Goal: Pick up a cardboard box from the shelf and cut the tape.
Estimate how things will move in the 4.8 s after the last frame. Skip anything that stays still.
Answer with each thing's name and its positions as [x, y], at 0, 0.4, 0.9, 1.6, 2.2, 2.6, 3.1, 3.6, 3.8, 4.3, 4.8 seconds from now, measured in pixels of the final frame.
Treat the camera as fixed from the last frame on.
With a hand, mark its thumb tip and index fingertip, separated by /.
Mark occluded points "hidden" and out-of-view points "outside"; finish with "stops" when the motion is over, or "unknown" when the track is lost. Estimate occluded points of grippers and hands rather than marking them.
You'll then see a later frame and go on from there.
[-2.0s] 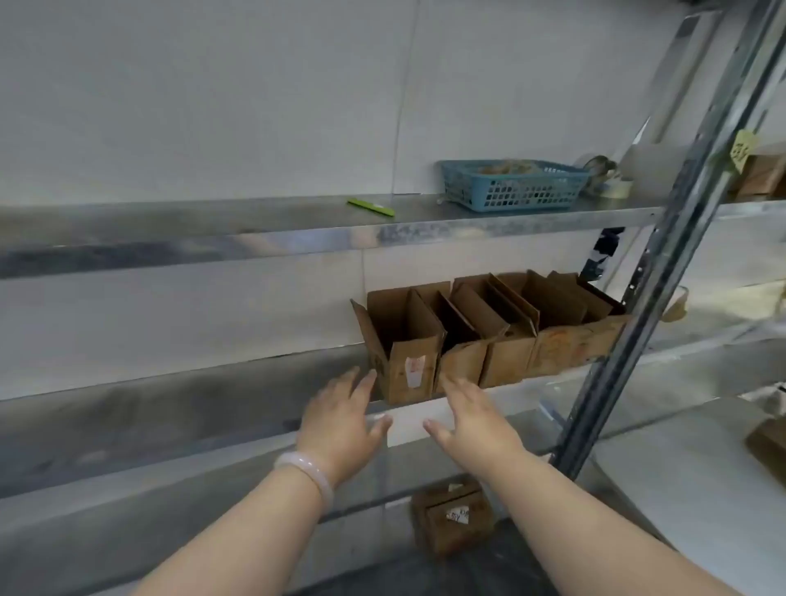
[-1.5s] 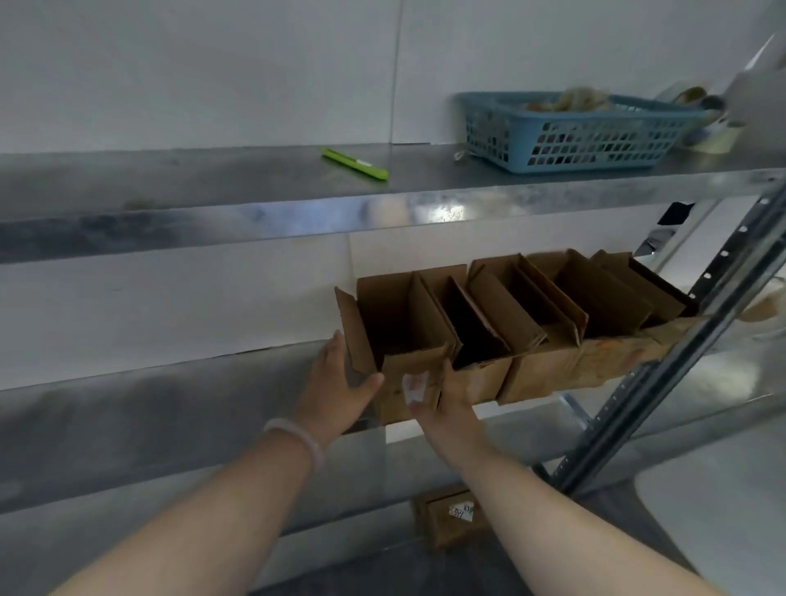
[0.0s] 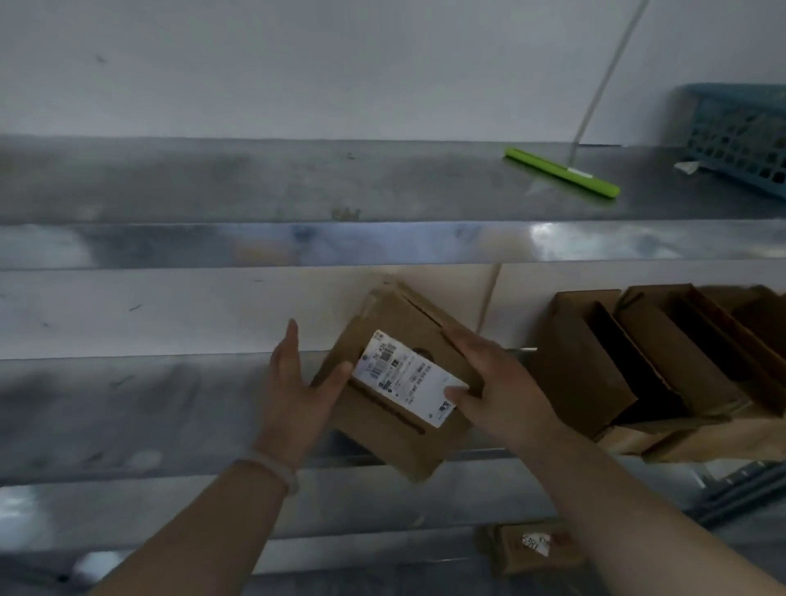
small cardboard box with white shipping label: [399, 379] [386, 383] [416, 395] stops
left hand: [351, 361]/[292, 320] [330, 385]/[337, 362] [362, 390]/[363, 381] [360, 397]/[358, 396] [361, 397]/[359, 397] [370, 395]/[363, 389] [348, 391]/[353, 393] [355, 398]/[361, 388] [359, 394]/[363, 386] [348, 390]/[355, 393] [345, 391]/[351, 396]
right hand: [443, 387]/[442, 325] [407, 398]/[392, 349] [424, 402]/[403, 354] [409, 397]/[393, 357] stops

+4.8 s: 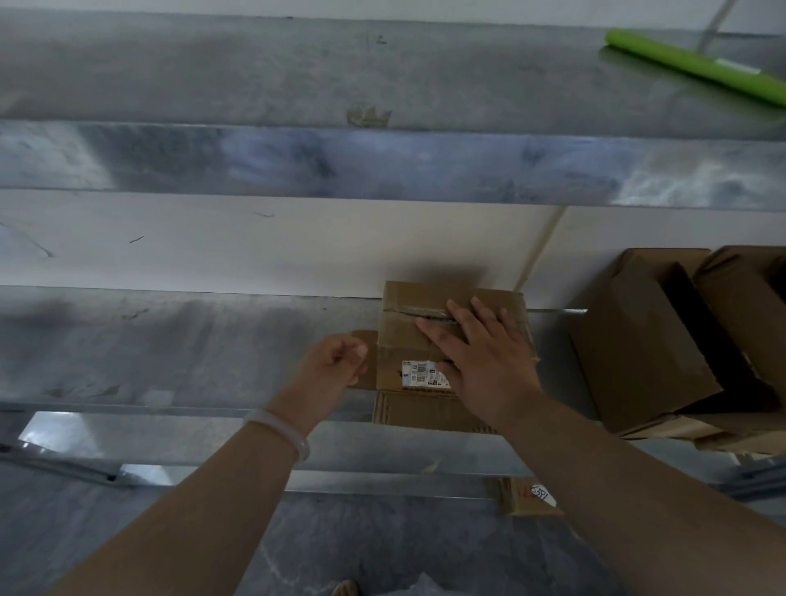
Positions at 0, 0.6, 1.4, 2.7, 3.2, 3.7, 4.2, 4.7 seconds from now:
small cardboard box with white shipping label: [448, 356] [455, 359] [464, 361] [465, 362] [463, 364] [463, 364] [459, 363] [455, 363]
piece of clear packing tape: [424, 313] [424, 313] [424, 313] [507, 332] [510, 338] [517, 323] [529, 317] [518, 334]
left hand: [363, 348]/[370, 354] [436, 343]/[425, 321] [476, 332]/[475, 311] [476, 336]/[476, 318] [504, 343]/[489, 307] [502, 349]/[491, 310] [509, 341]/[492, 308] [503, 343]/[485, 317]
right hand: [436, 358]/[423, 311] [484, 353]/[498, 303] [540, 360]/[540, 373] [544, 332]/[532, 329] [530, 337]/[531, 331] [533, 318]/[534, 322] [532, 323]/[534, 304] [532, 337]/[526, 323]

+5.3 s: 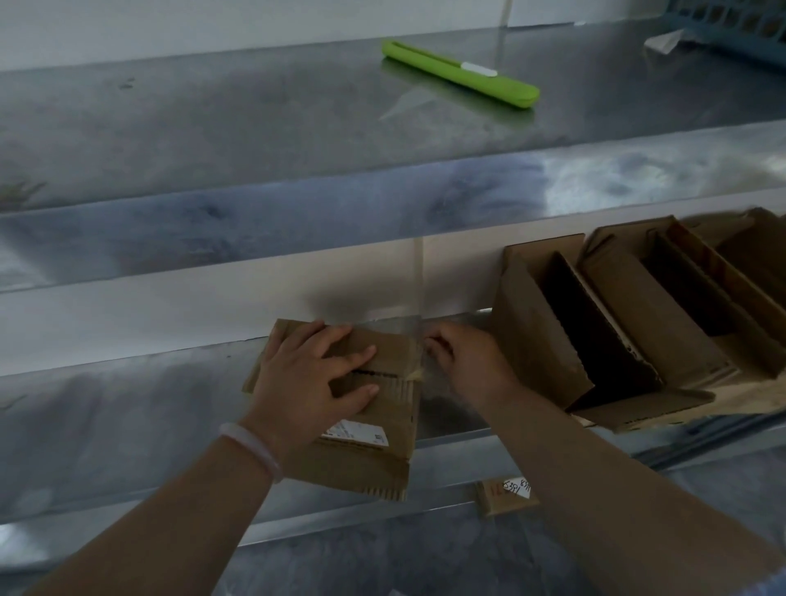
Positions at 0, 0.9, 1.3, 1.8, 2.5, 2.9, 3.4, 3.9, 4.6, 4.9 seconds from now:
small cardboard box with white shipping label: [338, 407] [336, 410] [343, 417] [344, 416] [318, 399] [315, 413] [307, 418] stops
piece of clear packing tape: [416, 348] [408, 368] [394, 351] [347, 330] [263, 344] [216, 353] [266, 363] [265, 368] [264, 375] [264, 378]
left hand: [375, 383]/[373, 349] [376, 382]/[374, 344] [392, 373]/[393, 354] [343, 343]/[346, 346] [280, 366]/[289, 359] [191, 353]/[207, 350] [274, 364]/[267, 353] [303, 380]/[303, 364] [260, 393]/[274, 364] [273, 374]/[277, 355]
right hand: [426, 339]/[421, 340] [419, 355]/[413, 354] [408, 343]/[401, 340] [368, 391]/[374, 344] [304, 399]/[342, 378] [316, 417]/[330, 369] [292, 402]/[310, 350] [293, 403]/[310, 351] [291, 407]/[309, 355] [291, 409]/[308, 356]

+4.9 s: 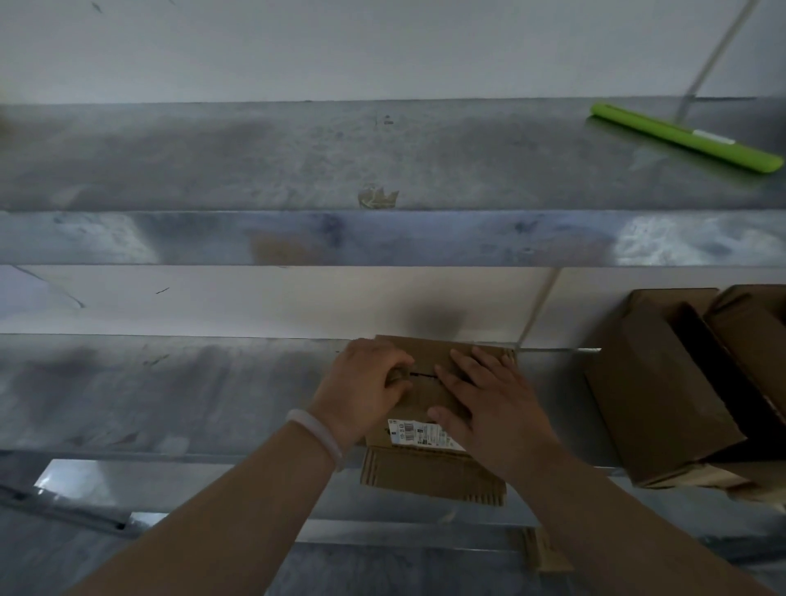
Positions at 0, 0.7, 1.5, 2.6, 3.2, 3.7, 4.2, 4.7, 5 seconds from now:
piece of clear packing tape: [399, 374] [382, 362] [393, 355] [368, 356] [386, 360] [376, 363] [367, 366] [359, 369] [357, 372]
left hand: [409, 372]/[413, 355] [364, 362]/[377, 347] [367, 406]/[367, 409] [362, 353]/[362, 356] [392, 325]/[373, 342] [371, 338]/[369, 344] [367, 334]/[365, 348] [359, 341]/[358, 358] [367, 333]/[361, 349]
right hand: [434, 404]/[435, 362] [434, 405]/[438, 360] [431, 403]/[426, 367] [432, 409]/[426, 374] [414, 415]/[418, 380] [402, 411]/[408, 356] stops

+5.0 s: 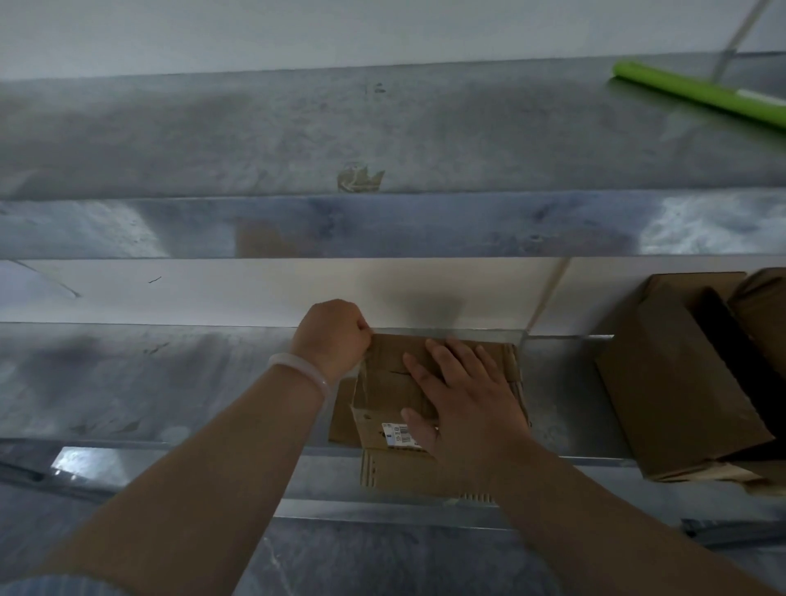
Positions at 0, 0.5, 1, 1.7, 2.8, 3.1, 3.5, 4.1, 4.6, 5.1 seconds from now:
piece of clear packing tape: [356, 362] [352, 366] [354, 367] [353, 374] [349, 395] [360, 388] [354, 394] [349, 391] [353, 403] [350, 415]
left hand: [366, 322]/[360, 339] [342, 340]/[350, 347] [347, 370]/[354, 350] [361, 354]/[350, 360] [342, 376]/[337, 371] [367, 389]/[363, 373] [354, 392]/[354, 401] [360, 409]/[353, 366] [349, 403]/[345, 411] [343, 414]/[344, 425]

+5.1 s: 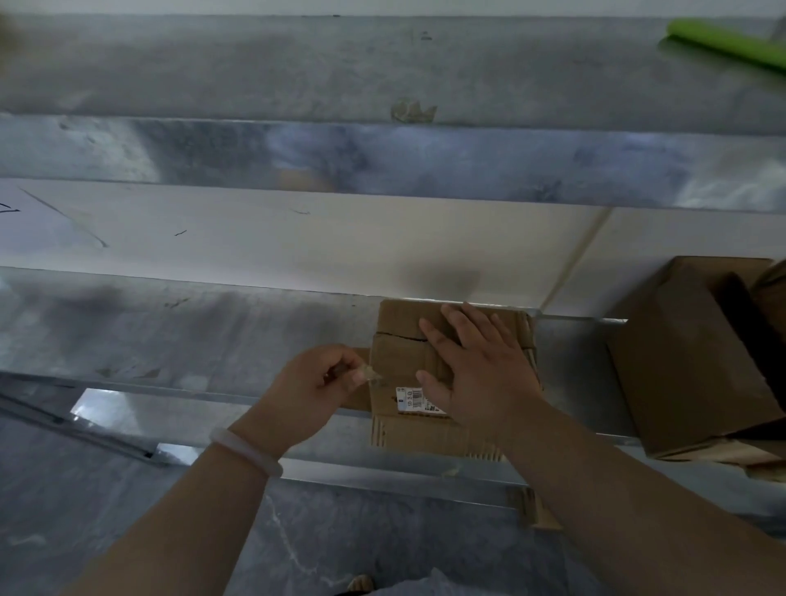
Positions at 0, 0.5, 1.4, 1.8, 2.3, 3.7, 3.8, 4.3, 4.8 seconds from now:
small cardboard box with white shipping label: [448, 379] [451, 378] [448, 374] [453, 379] [458, 366] [455, 378] [452, 380] [453, 397] [241, 385]
piece of clear packing tape: [367, 372] [313, 351] [283, 335] [283, 335] [283, 335] [283, 335] [283, 335] [283, 335] hidden
left hand: [362, 369]/[363, 378] [299, 348]/[284, 344] [374, 331]/[385, 330] [409, 365]/[409, 340] [429, 353]/[417, 288] [441, 401]/[425, 348] [430, 396]/[423, 351] [376, 415]/[354, 406] [143, 424]/[120, 408]
right hand: [421, 369]/[424, 318] [424, 362]/[431, 311] [528, 351]/[527, 339] [507, 370]/[504, 358] [498, 352]/[523, 306] [498, 399]/[514, 359] [512, 390]/[522, 357] [529, 415]/[542, 418] [326, 389]/[345, 391]

